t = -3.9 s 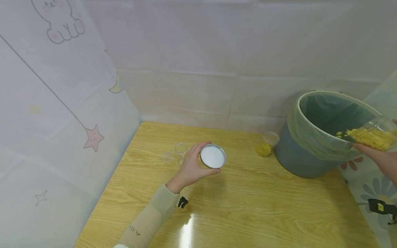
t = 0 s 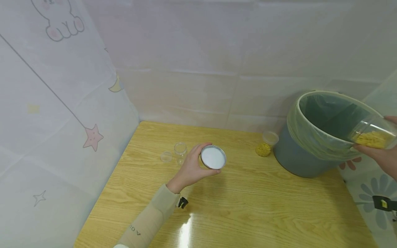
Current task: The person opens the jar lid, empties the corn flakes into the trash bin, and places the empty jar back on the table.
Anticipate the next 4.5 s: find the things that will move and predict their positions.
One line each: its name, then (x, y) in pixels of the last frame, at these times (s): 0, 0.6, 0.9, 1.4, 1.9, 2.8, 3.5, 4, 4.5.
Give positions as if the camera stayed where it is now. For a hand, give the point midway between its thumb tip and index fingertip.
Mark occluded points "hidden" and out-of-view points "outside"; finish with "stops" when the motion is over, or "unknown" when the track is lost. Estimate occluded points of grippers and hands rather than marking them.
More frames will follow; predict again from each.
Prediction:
right hand: (387, 129) (386, 127) (386, 129) (383, 127) (380, 122) (381, 124) (382, 123) (383, 126) (384, 130)

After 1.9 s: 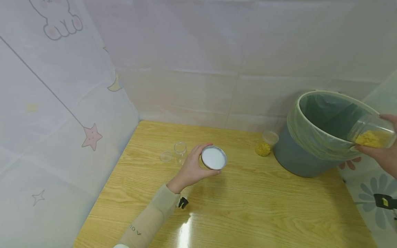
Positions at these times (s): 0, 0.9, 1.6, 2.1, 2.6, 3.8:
right hand: (381, 122) (381, 124) (382, 123) (384, 126) stops

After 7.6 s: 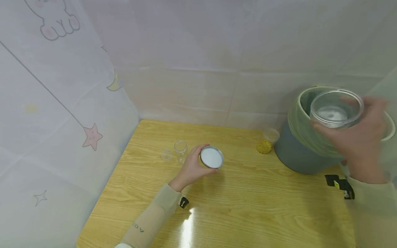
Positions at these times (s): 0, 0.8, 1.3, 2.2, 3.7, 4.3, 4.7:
wide clear glass jar: (336, 110) (288, 127) (260, 140) (236, 154) (230, 162) stops
left hand: (218, 158) (217, 157) (216, 159) (215, 162) (212, 163) (213, 162) (213, 159)
right hand: (339, 109) (288, 128) (260, 141) (238, 159) (234, 165) (243, 156) (262, 149)

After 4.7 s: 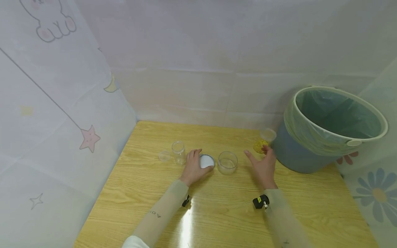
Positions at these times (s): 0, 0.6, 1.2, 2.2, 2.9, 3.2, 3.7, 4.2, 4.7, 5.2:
tall plastic jar with translucent lid: (264, 141) (264, 141) (265, 139) (264, 137) (256, 132) (250, 135) (236, 147) (224, 156) (223, 160) (222, 159)
left hand: (211, 159) (213, 157) (215, 156) (219, 152) (221, 149) (225, 147) (231, 148) (234, 153) (236, 161) (237, 159)
right hand: (259, 149) (272, 142) (269, 140) (267, 136) (258, 134) (251, 137) (237, 149) (226, 160) (221, 167) (219, 163)

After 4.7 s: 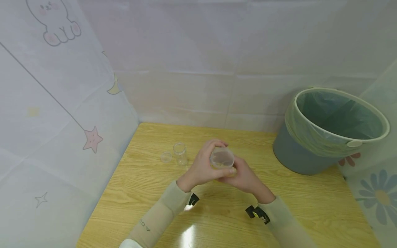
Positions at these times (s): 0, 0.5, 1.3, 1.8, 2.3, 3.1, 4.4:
right hand: (221, 167) (219, 163) (219, 157) (220, 158) (217, 158) (220, 159) (221, 160)

